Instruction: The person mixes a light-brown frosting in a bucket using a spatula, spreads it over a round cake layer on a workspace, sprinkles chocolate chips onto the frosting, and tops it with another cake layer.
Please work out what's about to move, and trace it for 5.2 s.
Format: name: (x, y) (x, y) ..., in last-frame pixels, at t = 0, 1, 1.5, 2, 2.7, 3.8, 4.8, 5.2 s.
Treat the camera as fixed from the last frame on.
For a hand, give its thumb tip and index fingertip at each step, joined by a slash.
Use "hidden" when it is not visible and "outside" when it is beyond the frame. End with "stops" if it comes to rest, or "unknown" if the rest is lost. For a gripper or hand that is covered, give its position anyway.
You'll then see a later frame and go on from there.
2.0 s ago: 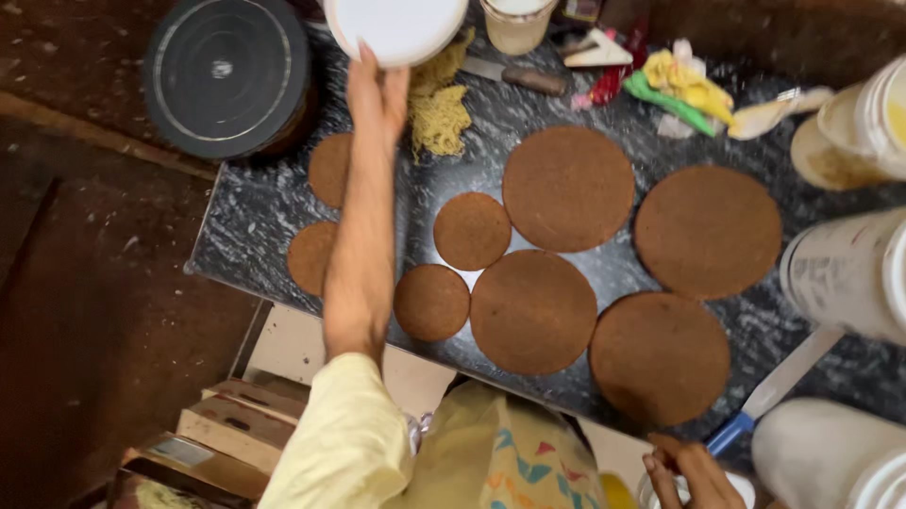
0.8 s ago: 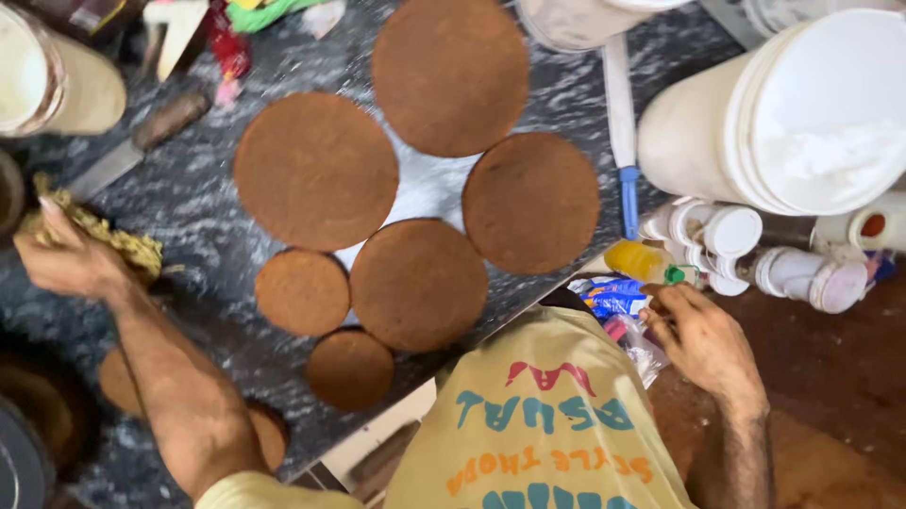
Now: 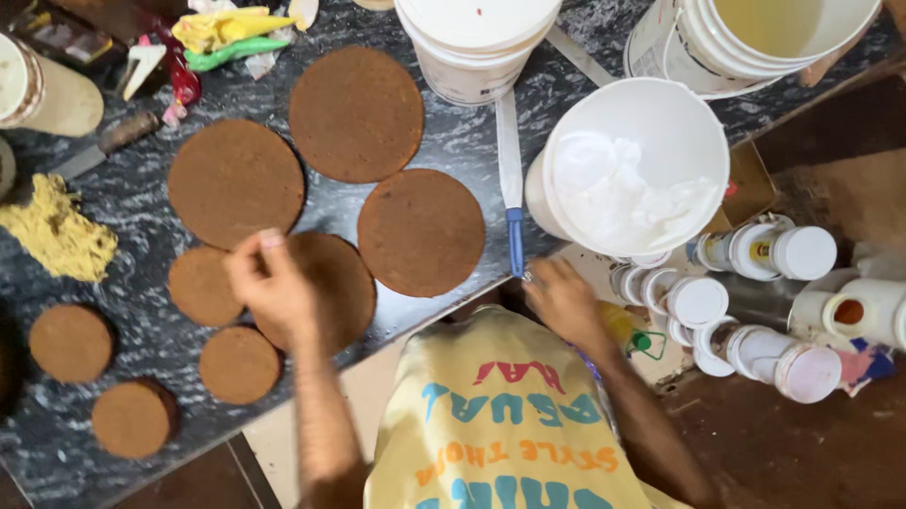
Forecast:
white plastic frosting bucket: (630, 170) (630, 170) (630, 170) (587, 165) (575, 164) (544, 193) stops
blue-handled metal spatula: (511, 181) (506, 252) (513, 312) (765, 317) (818, 248) (667, 297) (536, 264) (536, 265)
left hand: (271, 238)/(267, 240) (468, 254)/(455, 239) (442, 244)/(456, 250) (555, 142)/(518, 153) (608, 197)/(696, 178) (605, 220)/(567, 189) (586, 193)/(536, 181) (585, 193)/(531, 181)
right hand: (530, 286)/(536, 264) (535, 328)/(543, 293) (578, 389)/(581, 356) (743, 416)/(734, 412) (774, 326)/(777, 334) (666, 315)/(659, 260) (557, 265)/(558, 224) (581, 271)/(577, 234)

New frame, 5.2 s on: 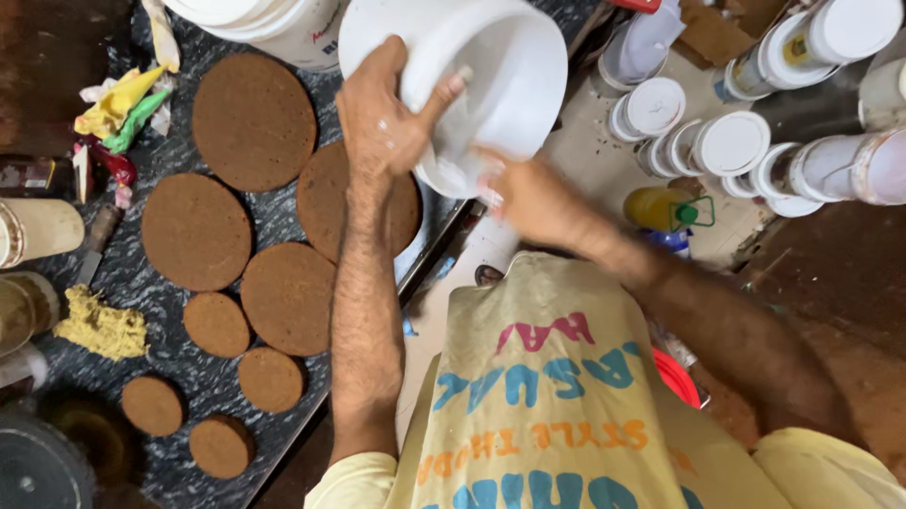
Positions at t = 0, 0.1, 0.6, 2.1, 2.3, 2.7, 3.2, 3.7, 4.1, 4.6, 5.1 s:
white plastic frosting bucket: (456, 85) (458, 91) (456, 80) (441, 97) (427, 94) (429, 93) (435, 90) (462, 69) (454, 68) (441, 77) (472, 61)
blue-handled metal spatula: (481, 173) (515, 79) (468, 133) (647, 106) (614, 57) (486, 149) (616, 101) (505, 150) (515, 115) (514, 89) (575, 64)
left hand: (463, 73)/(400, 84) (454, 75)/(394, 86) (448, 69)/(391, 85) (426, 63)/(387, 52) (438, 63)/(395, 28) (405, 127)/(372, 138) (433, 95)/(385, 108) (447, 92)/(391, 113) (423, 84)/(386, 105) (415, 100)/(379, 128) (420, 115)/(414, 141)
right hand: (516, 164)/(496, 123) (525, 128)/(509, 85) (490, 140)/(470, 98) (522, 101)/(496, 74) (512, 43)/(500, 24) (493, 156)/(477, 121) (547, 87)/(520, 54) (513, 142)/(494, 92) (512, 132)/(471, 78) (513, 105)/(502, 62) (578, 63)/(530, 49)

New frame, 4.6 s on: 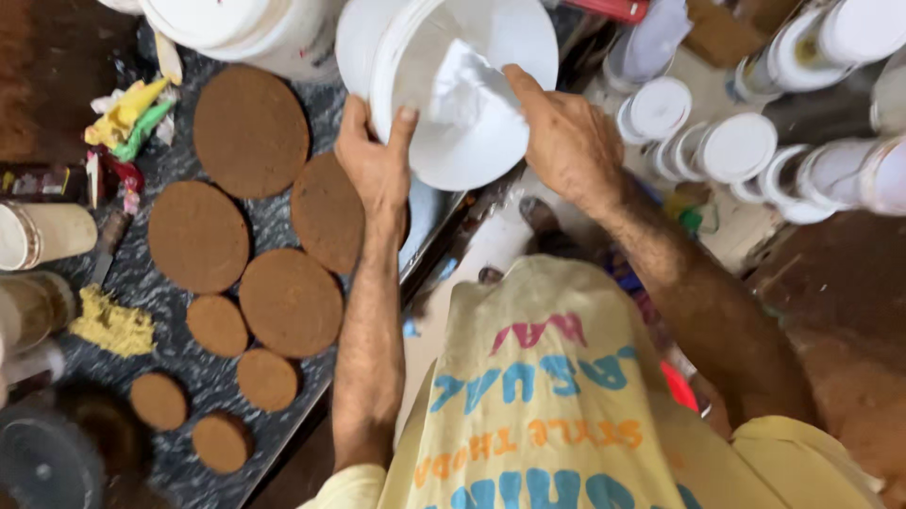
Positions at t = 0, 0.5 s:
white plastic frosting bucket: (447, 85) (484, 69)
blue-handled metal spatula: (517, 102) (579, 83)
left hand: (418, 105)/(379, 129) (420, 119)/(413, 145)
right hand: (515, 117)/(507, 74) (583, 83)/(536, 64)

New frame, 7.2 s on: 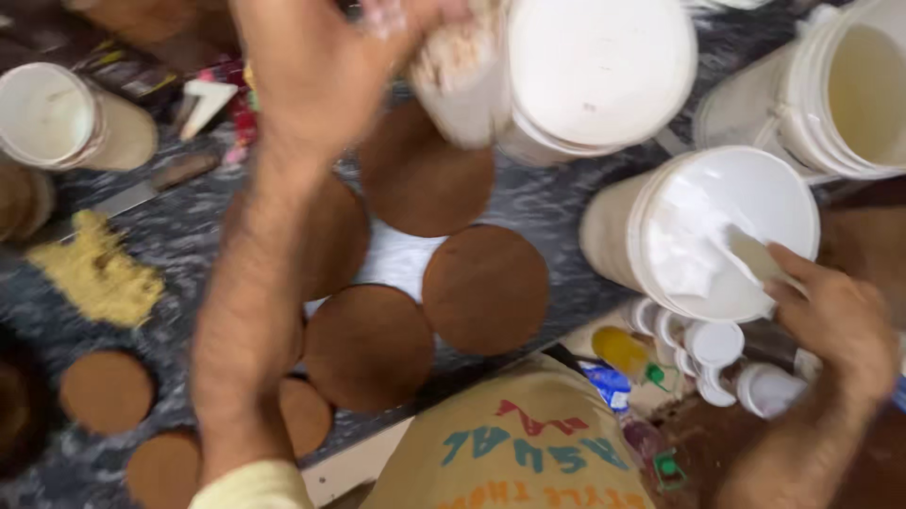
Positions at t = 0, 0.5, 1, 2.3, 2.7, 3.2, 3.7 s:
blue-handled metal spatula: (772, 269) (823, 351) (830, 356) (821, 313) (829, 312) (840, 316) (840, 316)
stained white bottle with black nozzle: (460, 71) (607, 251) (637, 280) (748, 315) (769, 317) (804, 337) (802, 326)
left hand: (469, 65)/(407, 26) (595, 247)/(573, 209) (621, 285)/(609, 238) (724, 293)/(730, 285) (763, 281)/(755, 279) (780, 320)/(788, 300) (778, 308)/(781, 289)
right hand: (775, 289)/(779, 250) (789, 338)/(786, 296) (796, 348)/(791, 304) (782, 290)/(761, 273) stops

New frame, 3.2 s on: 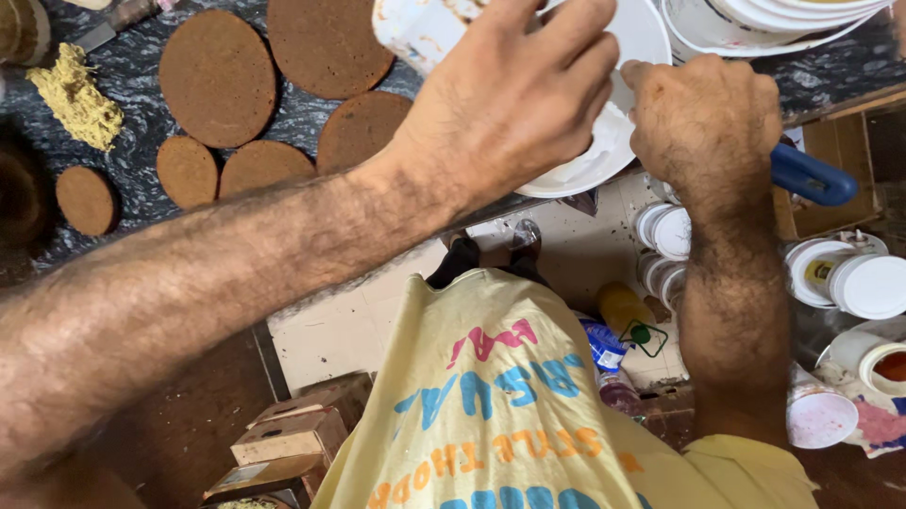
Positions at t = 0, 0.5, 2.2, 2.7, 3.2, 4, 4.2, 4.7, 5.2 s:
white plastic frosting bucket: (595, 113) (595, 113) (595, 113) (595, 113) (595, 113) (602, 139) (588, 155) (584, 139) (589, 137)
blue-handled metal spatula: (715, 134) (716, 136) (737, 151) (659, 93) (671, 123) (702, 203) (673, 275) (546, 222) (604, 233)
stained white bottle with black nozzle: (467, 54) (480, 40) (452, 66) outside (10, 0) (129, 123) stops
left hand: (559, 93)/(561, 57) (561, 77)/(558, 43) (513, 41)/(543, 5) (220, 83)/(114, 22) (108, 0)/outside (562, 77)/(525, 67) (595, 156)/(554, 113) (599, 130)/(544, 103) (614, 140)/(562, 103)
right hand: (657, 105)/(635, 82) (654, 107)/(635, 75) (654, 87)/(647, 78) (664, 110)/(662, 78) (612, 109)/(621, 79) (688, 186)/(652, 125) (644, 257)/(642, 186) (553, 229)/(552, 201) (592, 196)/(608, 191)

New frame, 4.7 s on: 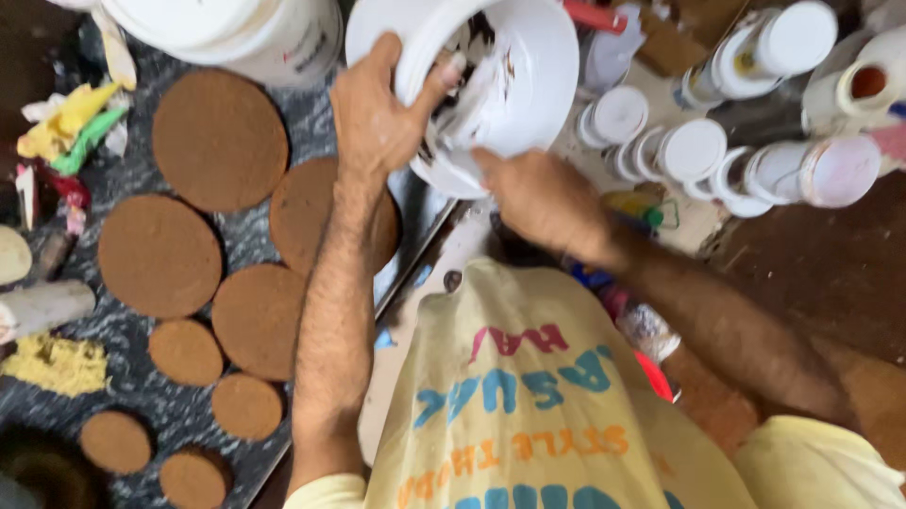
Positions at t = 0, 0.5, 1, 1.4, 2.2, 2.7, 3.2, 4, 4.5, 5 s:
white plastic frosting bucket: (467, 85) (471, 81) (464, 87) (467, 84) (454, 103) (449, 100) (431, 112) (450, 80) (424, 73) (421, 85)
blue-handled metal spatula: (481, 177) (547, 154) (515, 142) (544, 137) (495, 122) (549, 174) (531, 122) (667, 69) (510, 109) (559, 83)
left hand: (460, 69)/(404, 78) (476, 69)/(417, 68) (468, 75)/(405, 85) (454, 74)/(398, 85) (414, 120)/(392, 127) (467, 94)/(407, 89) (432, 104)/(377, 112) (439, 26)/(393, 16) (417, 58)/(370, 67) (429, 69)/(371, 71)
right hand: (491, 179)/(476, 155) (513, 129)/(527, 115) (490, 174)/(482, 127) (534, 142)/(518, 95) (530, 171)/(504, 130) (534, 168)/(508, 117) (505, 105)/(485, 68) (474, 177)/(450, 137) (456, 165)/(431, 135) (478, 155)/(450, 122)

